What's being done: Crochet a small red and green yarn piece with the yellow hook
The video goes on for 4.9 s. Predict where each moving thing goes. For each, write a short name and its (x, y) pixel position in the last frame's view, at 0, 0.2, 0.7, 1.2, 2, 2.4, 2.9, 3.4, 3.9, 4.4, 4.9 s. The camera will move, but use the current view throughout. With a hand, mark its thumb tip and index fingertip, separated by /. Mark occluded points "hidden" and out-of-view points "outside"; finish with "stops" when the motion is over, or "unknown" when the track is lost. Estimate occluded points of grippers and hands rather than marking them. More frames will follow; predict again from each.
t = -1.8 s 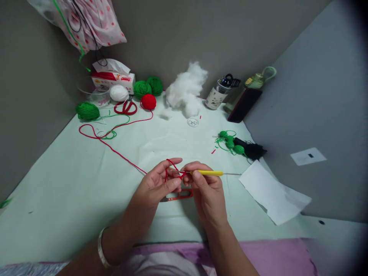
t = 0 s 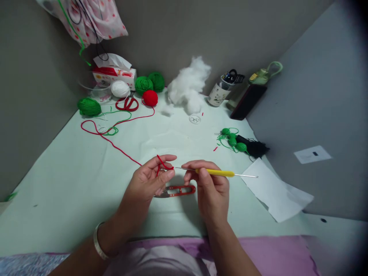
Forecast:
yellow crochet hook: (216, 172) (218, 179) (218, 179) (217, 180) (215, 179) (212, 178) (216, 182) (225, 184) (221, 182) (219, 189) (221, 185)
small red crochet piece with yarn: (171, 169) (172, 169) (173, 171) (176, 177) (186, 177) (179, 174) (183, 173) (180, 176) (183, 173) (184, 177) (186, 177)
left hand: (177, 168)/(176, 158) (179, 168)/(177, 158) (180, 169)/(176, 154) (180, 176)/(170, 145) (184, 173)/(179, 154) (184, 173)/(174, 149) (187, 172)/(181, 152) (184, 172)/(177, 151) (188, 174)/(187, 159) (188, 175)/(185, 159) (190, 173)/(188, 160)
right hand: (199, 168)/(190, 168) (199, 171)/(190, 170) (199, 173)/(189, 174) (196, 176)/(186, 179) (195, 173)/(188, 172) (192, 174)/(185, 173) (194, 174)/(189, 171) (200, 178)/(188, 179) (203, 175)/(192, 175) (194, 179)/(186, 176) (196, 178)/(188, 176)

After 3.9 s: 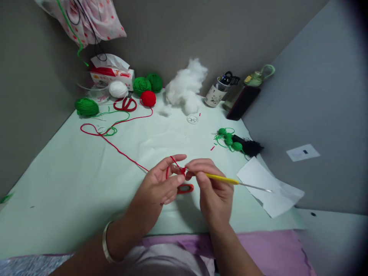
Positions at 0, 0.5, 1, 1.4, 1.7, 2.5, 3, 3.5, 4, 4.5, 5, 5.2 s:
yellow crochet hook: (219, 178) (217, 185) (219, 181) (224, 185) (219, 178) (219, 175) (215, 168) (194, 213) (220, 177) (218, 180) (223, 175) (223, 173)
left hand: (187, 172)/(186, 157) (188, 172)/(184, 157) (189, 170)/(187, 159) (184, 170)/(185, 158) (187, 175)/(188, 161) (184, 170)/(182, 155) (184, 170)/(185, 156) (186, 172)/(183, 157) (185, 172)/(188, 164) (185, 171)/(184, 157) (181, 169)/(183, 160) (181, 170)/(183, 163)
right hand: (201, 172)/(191, 173) (193, 176)/(185, 173) (195, 175)/(188, 174) (199, 178)/(193, 173) (199, 173)/(193, 171) (200, 172)/(192, 171) (203, 165)/(194, 168) (185, 186)/(175, 178) (198, 171)/(189, 171) (195, 176)/(186, 173) (206, 170)/(198, 169) (207, 169)/(200, 171)

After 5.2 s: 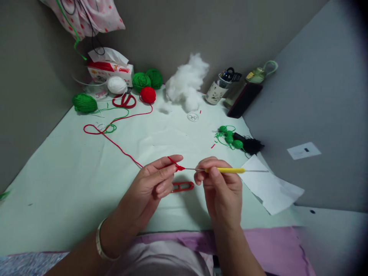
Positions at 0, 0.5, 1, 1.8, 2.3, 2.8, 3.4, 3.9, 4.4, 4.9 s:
yellow crochet hook: (224, 170) (212, 186) (227, 177) (230, 177) (230, 177) (226, 195) (231, 192) (233, 187) (233, 189) (226, 178)
left hand: (181, 167)/(183, 160) (187, 166)/(186, 155) (184, 165)/(181, 149) (185, 165)/(182, 168) (184, 164)/(181, 168) (185, 164)/(179, 168) (187, 166)/(183, 165) (185, 165)/(184, 168) (188, 169)/(181, 173) (186, 168)/(183, 170)
right hand: (208, 166)/(201, 168) (190, 174)/(182, 170) (206, 171)/(200, 170) (209, 169)/(201, 170) (209, 170)/(201, 170) (200, 180)/(193, 176) (203, 176)/(195, 173) (207, 174)/(198, 174) (208, 177)/(201, 174) (205, 172)/(200, 171)

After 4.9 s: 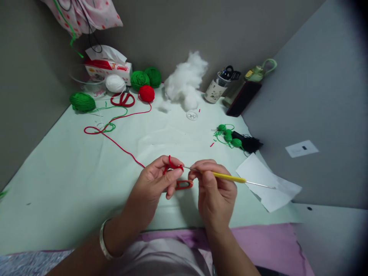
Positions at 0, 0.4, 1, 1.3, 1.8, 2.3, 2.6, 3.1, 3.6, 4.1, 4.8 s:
yellow crochet hook: (224, 176) (220, 181) (218, 173) (218, 173) (218, 175) (215, 185) (221, 174) (221, 173) (225, 173) (227, 176) (220, 167)
small red crochet piece with yarn: (181, 168) (186, 173) (182, 167) (185, 171) (184, 170) (184, 171) (179, 168) (177, 168) (178, 170) (179, 174) (181, 177)
left hand: (184, 166)/(181, 168) (189, 171)/(184, 156) (181, 164)/(181, 153) (187, 171)/(184, 156) (187, 168)/(182, 152) (186, 170)/(179, 152) (183, 169)/(182, 159) (181, 166)/(180, 155) (184, 167)/(178, 151) (184, 172)/(169, 142) (187, 177)/(166, 141)
right hand: (204, 170)/(198, 169) (196, 171)/(191, 171) (200, 167)/(193, 167) (200, 166)/(195, 166) (198, 168)/(193, 167) (193, 173)/(185, 169) (202, 168)/(193, 166) (204, 168)/(195, 167) (207, 169)/(197, 170) (204, 172)/(194, 174) (205, 168)/(197, 172)

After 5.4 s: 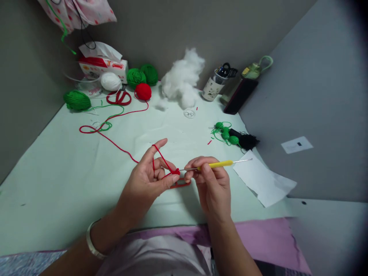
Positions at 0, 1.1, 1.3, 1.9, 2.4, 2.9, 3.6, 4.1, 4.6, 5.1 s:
yellow crochet hook: (216, 165) (222, 196) (228, 194) (225, 193) (218, 182) (224, 166) (226, 166) (229, 174) (205, 201) (229, 172)
small red crochet piece with yarn: (177, 172) (176, 167) (176, 167) (178, 169) (185, 174) (192, 170) (192, 175) (190, 169) (184, 169) (185, 171)
left hand: (182, 172)/(166, 142) (180, 165)/(178, 162) (180, 166)/(176, 165) (181, 168)/(177, 168) (188, 173)/(181, 156) (157, 151)/(155, 140) (157, 125)/(164, 160) (193, 169)/(192, 157) (190, 171)/(180, 147) (183, 165)/(182, 154)
right hand: (203, 163)/(195, 167) (196, 182)/(188, 174) (201, 181)/(192, 173) (198, 181)/(190, 175) (194, 173)/(186, 171) (214, 164)/(205, 166) (214, 163)/(203, 168) (209, 168)/(198, 167) (189, 176)/(184, 167) (209, 170)/(197, 170)

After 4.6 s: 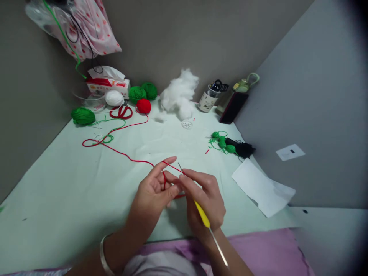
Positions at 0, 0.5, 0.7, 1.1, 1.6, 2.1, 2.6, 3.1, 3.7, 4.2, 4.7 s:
yellow crochet hook: (200, 209) (220, 182) (211, 217) (220, 187) (200, 213) (212, 186) (222, 186) (214, 177) (188, 216) (212, 187) (220, 188)
left hand: (186, 181)/(177, 158) (179, 175)/(179, 165) (181, 177)/(175, 159) (181, 177)/(179, 166) (183, 177)/(182, 166) (184, 181)/(184, 170) (178, 174)/(178, 165) (180, 178)/(182, 165) (178, 177)/(176, 163) (182, 180)/(183, 170) (178, 174)/(177, 163)
right hand: (186, 186)/(180, 178) (203, 180)/(192, 180) (186, 193)/(176, 184) (200, 182)/(190, 182) (185, 190)/(177, 182) (194, 181)/(188, 179) (201, 181)/(192, 179) (201, 176)/(192, 179) (180, 193)/(170, 184) (190, 182)/(181, 180) (201, 182)/(193, 180)

